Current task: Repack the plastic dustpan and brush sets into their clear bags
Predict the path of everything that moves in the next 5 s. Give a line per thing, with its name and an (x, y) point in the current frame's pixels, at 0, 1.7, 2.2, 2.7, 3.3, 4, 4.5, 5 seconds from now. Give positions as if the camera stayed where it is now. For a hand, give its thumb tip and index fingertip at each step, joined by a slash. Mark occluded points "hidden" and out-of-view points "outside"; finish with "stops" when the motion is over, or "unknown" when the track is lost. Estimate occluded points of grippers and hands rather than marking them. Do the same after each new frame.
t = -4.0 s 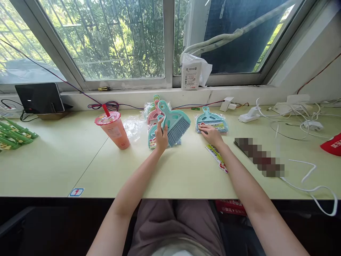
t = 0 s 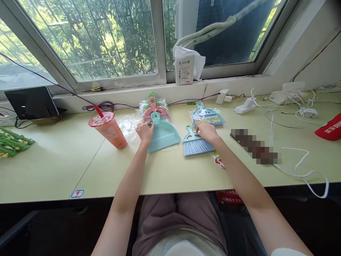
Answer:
teal plastic dustpan: (163, 134) (182, 137) (181, 137) (182, 130) (169, 118) (177, 122) (176, 119) (175, 119)
teal brush with blue-grey bristles: (196, 142) (182, 136) (181, 136) (182, 130) (170, 120) (178, 123) (176, 120) (176, 120)
colorful paper label: (218, 160) (218, 160) (218, 160) (218, 160) (215, 153) (185, 131) (183, 128) (181, 128)
left hand: (154, 124)/(153, 125) (180, 126)/(180, 125) (178, 127)/(178, 129) (174, 124)/(174, 125) (164, 120)/(161, 116) (171, 123)/(170, 118) (174, 126)/(167, 116) (173, 127)/(165, 116)
right hand: (196, 134)/(197, 133) (184, 122)/(182, 121) (182, 124)/(182, 123) (193, 115)/(190, 118) (199, 143)/(202, 139) (191, 122)/(192, 123) (192, 117)/(197, 112) (184, 125)/(185, 124)

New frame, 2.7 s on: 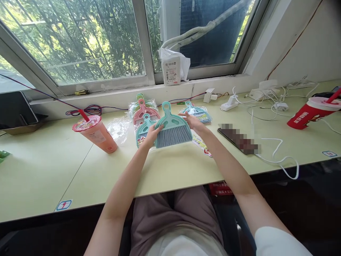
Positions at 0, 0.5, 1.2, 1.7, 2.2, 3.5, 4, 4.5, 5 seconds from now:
teal plastic dustpan: (172, 129) (159, 119) (167, 122) (165, 120) (165, 120) (168, 119) (172, 117) (168, 124) (169, 121)
teal brush with blue-grey bristles: (172, 130) (160, 121) (168, 123) (166, 120) (166, 121) (169, 119) (173, 118) (169, 125) (169, 122)
colorful paper label: (202, 145) (203, 148) (171, 130) (168, 126) (167, 127) (172, 124) (176, 122) (173, 126) (173, 125)
clear plastic bag: (119, 130) (119, 130) (119, 130) (119, 130) (119, 130) (117, 131) (138, 113) (139, 119) (139, 115)
left hand: (164, 124)/(164, 126) (154, 121)/(151, 118) (161, 123)/(159, 119) (164, 126)/(157, 117) (163, 127)/(155, 117) (133, 126)/(130, 120) (140, 124)/(147, 124) (146, 126)/(146, 126) (140, 123)/(143, 120)
right hand: (181, 115)/(179, 118) (189, 142)/(192, 137) (180, 122)/(181, 122) (181, 117)/(185, 112) (173, 125)/(175, 124) (176, 124)/(178, 123) (179, 123)/(182, 122) (178, 126)/(179, 124) (177, 124)/(178, 123)

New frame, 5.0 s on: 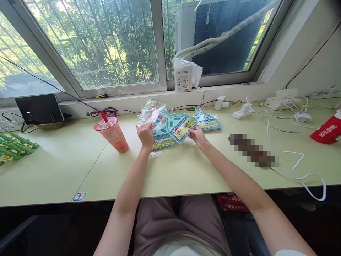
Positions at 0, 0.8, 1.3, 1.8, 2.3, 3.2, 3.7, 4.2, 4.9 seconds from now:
teal plastic dustpan: (179, 126) (177, 122) (182, 119) (181, 122) (177, 121) (179, 119) (182, 121) (180, 122) (173, 125)
teal brush with blue-grey bristles: (180, 127) (177, 122) (183, 120) (182, 123) (177, 122) (180, 120) (182, 122) (181, 123) (174, 125)
colorful paper label: (185, 129) (182, 128) (187, 127) (184, 132) (182, 129) (184, 127) (186, 127) (184, 128) (175, 130)
clear plastic bag: (152, 118) (163, 115) (180, 117) (181, 121) (177, 122) (180, 121) (182, 123) (180, 125) (174, 127)
left hand: (152, 126)/(155, 123) (161, 120)/(158, 116) (178, 130)/(178, 128) (178, 133)/(176, 127) (175, 130)/(171, 126) (175, 128)/(172, 122) (184, 135)/(179, 128) (180, 135)/(176, 127) (167, 134)/(166, 131)
right hand: (187, 129)/(188, 128) (185, 128)/(186, 127) (188, 127)/(190, 127) (192, 123)/(191, 127) (185, 126)/(186, 126) (186, 128)/(188, 125) (189, 128)/(191, 126) (186, 129)/(188, 129) (188, 127)/(188, 129)

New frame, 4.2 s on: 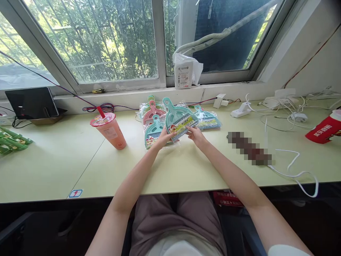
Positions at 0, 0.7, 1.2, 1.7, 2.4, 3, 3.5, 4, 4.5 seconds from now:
teal plastic dustpan: (180, 119) (172, 122) (174, 124) (175, 120) (180, 118) (178, 118) (178, 118) (185, 116) (205, 117)
teal brush with blue-grey bristles: (180, 120) (173, 123) (174, 124) (174, 121) (179, 118) (178, 119) (178, 119) (185, 117) (205, 118)
colorful paper label: (183, 126) (174, 128) (176, 129) (175, 127) (179, 125) (178, 126) (178, 126) (185, 124) (205, 122)
clear plastic bag: (180, 122) (172, 124) (174, 125) (174, 123) (179, 121) (178, 121) (178, 121) (185, 120) (205, 119)
left hand: (179, 133)/(175, 125) (166, 131)/(165, 128) (171, 133)/(169, 131) (171, 135)/(170, 126) (173, 128)/(164, 118) (168, 125)/(167, 125) (168, 124)/(167, 126) (172, 125)/(170, 124) (160, 125)/(164, 128)
right hand: (185, 126)/(187, 127) (187, 124)/(187, 126) (190, 122)/(188, 126) (190, 122)/(188, 119) (192, 123)/(192, 118) (184, 126)/(190, 120) (188, 123)/(187, 120) (196, 121)/(196, 118) (215, 118)/(216, 118)

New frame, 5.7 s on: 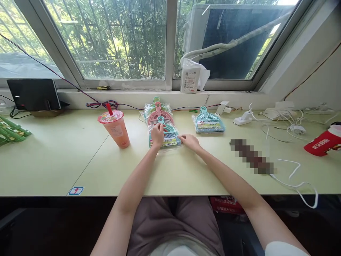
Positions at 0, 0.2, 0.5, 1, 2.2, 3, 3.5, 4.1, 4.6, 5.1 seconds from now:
teal plastic dustpan: (165, 134) (167, 133) (178, 125) (177, 119) (179, 127) (190, 125) (203, 117) (183, 123) (160, 114) (195, 127)
teal brush with blue-grey bristles: (166, 135) (168, 134) (180, 126) (179, 121) (182, 128) (192, 125) (205, 117) (186, 123) (162, 115) (202, 128)
colorful paper label: (168, 142) (170, 142) (181, 134) (181, 129) (193, 131) (204, 127) (212, 121) (198, 126) (197, 148) (197, 148)
clear plastic bag: (166, 138) (169, 138) (181, 129) (180, 123) (173, 127) (166, 131) (164, 126) (160, 116) stops
left hand: (162, 124)/(166, 127) (160, 124)/(164, 127) (164, 120)/(158, 117) (165, 121)/(165, 119) (155, 117)/(159, 118) (151, 121)/(148, 119) unknown
right hand: (179, 136)/(181, 140) (180, 137)/(180, 140) (193, 125)/(192, 130) (188, 127)/(188, 130) (190, 129)/(190, 125) (202, 127)/(200, 122) (210, 123)/(212, 120) (196, 127)/(197, 122) (192, 133)/(192, 126) (187, 134)/(189, 124)

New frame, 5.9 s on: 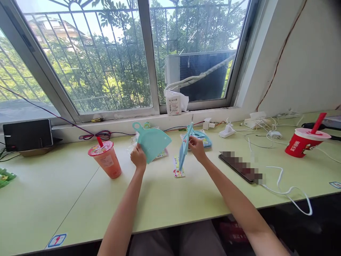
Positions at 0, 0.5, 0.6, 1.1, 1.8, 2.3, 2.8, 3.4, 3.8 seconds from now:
teal plastic dustpan: (153, 142) (157, 157) (157, 157) (157, 157) (159, 162) (161, 169) (169, 160) (179, 159) (173, 160)
teal brush with blue-grey bristles: (184, 147) (187, 168) (188, 168) (188, 168) (180, 156) (177, 159) (172, 158) (179, 158) (172, 160)
left hand: (138, 144)/(143, 148) (144, 149)/(142, 145) (143, 149)/(142, 145) (144, 151)/(144, 150) (148, 147)/(145, 146) (155, 156)/(148, 162) (165, 149)/(166, 150) (172, 151)/(173, 152) (167, 152)/(169, 154)
right hand: (184, 141)/(184, 143) (184, 155)/(186, 155) (187, 153)/(187, 152) (186, 158)/(184, 157) (183, 144)/(182, 142) (179, 148)/(179, 146) (175, 149)/(179, 149) (177, 147)/(176, 144) (170, 151)/(172, 149)

